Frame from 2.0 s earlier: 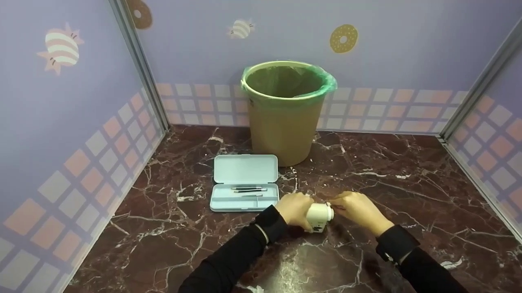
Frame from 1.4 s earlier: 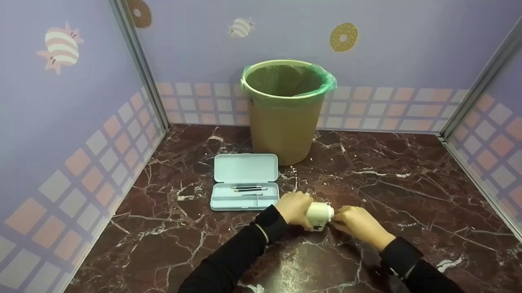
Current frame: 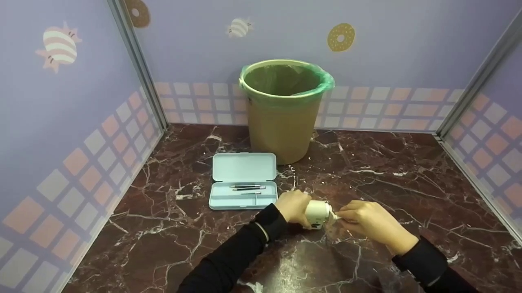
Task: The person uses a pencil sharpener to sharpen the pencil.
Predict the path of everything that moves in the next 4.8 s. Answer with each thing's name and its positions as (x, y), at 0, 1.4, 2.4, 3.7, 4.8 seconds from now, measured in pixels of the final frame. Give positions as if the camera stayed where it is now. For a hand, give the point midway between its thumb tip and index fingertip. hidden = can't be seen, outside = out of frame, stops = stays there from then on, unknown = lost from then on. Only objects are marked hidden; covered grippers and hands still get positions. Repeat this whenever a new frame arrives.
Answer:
right hand: (335, 215) (327, 199) (328, 224) (336, 211) (328, 193)

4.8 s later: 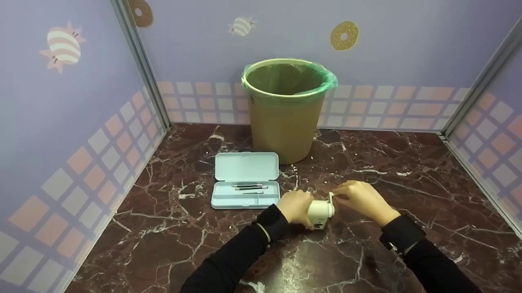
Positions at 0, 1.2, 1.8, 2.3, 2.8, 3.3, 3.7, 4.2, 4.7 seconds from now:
right hand: (331, 193) (330, 222) (333, 228) (338, 218) (337, 203) (334, 192) (332, 193) (330, 207) (330, 221)

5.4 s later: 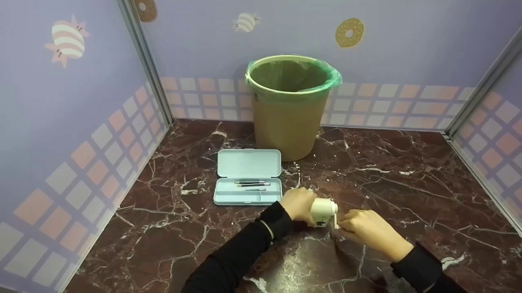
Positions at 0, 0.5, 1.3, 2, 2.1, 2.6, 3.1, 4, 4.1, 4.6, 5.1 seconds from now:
right hand: (338, 229) (340, 214) (337, 192) (333, 193) (333, 195) (336, 205) (335, 220) (339, 220) (340, 217) (340, 205) (338, 192)

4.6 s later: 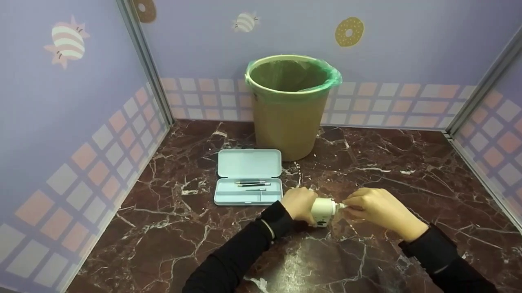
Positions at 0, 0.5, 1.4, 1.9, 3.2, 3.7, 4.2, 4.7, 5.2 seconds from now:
right hand: (341, 205) (339, 191) (334, 193) (337, 211) (342, 207) (337, 190) (335, 195) (338, 213) (334, 219)

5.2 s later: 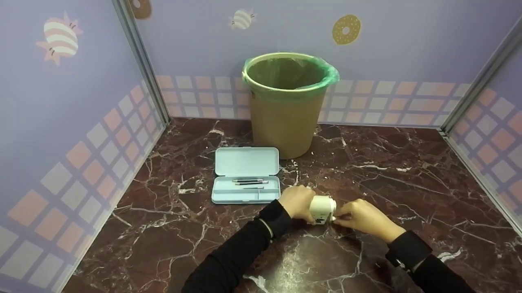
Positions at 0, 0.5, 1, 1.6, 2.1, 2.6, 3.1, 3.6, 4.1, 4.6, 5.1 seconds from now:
cream hand-crank pencil sharpener: (321, 208) (327, 206) (336, 203) (334, 202) stops
left hand: (308, 209) (314, 207) (325, 204) (324, 194) (304, 197) (304, 195) (304, 196) (303, 196) (300, 197) stops
right hand: (331, 217) (335, 203) stops

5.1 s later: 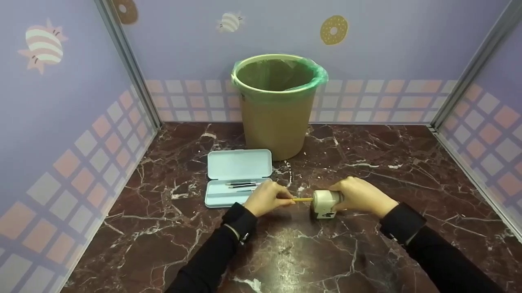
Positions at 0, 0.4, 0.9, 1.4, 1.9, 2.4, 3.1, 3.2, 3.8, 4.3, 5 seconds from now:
yellow pencil: (298, 199) (297, 199) (295, 200) (294, 200) (293, 201) (272, 198) (288, 186) (293, 181) (306, 170) (307, 171) (313, 171)
left hand: (290, 199) (289, 199) (288, 199) (287, 199) (285, 200) (264, 196) (277, 191) (281, 188) (298, 182) stops
right hand: (329, 200) (329, 201) (329, 201) (328, 200) (328, 201) (329, 200) (328, 201) (328, 201) (328, 201) (320, 185) (308, 172)

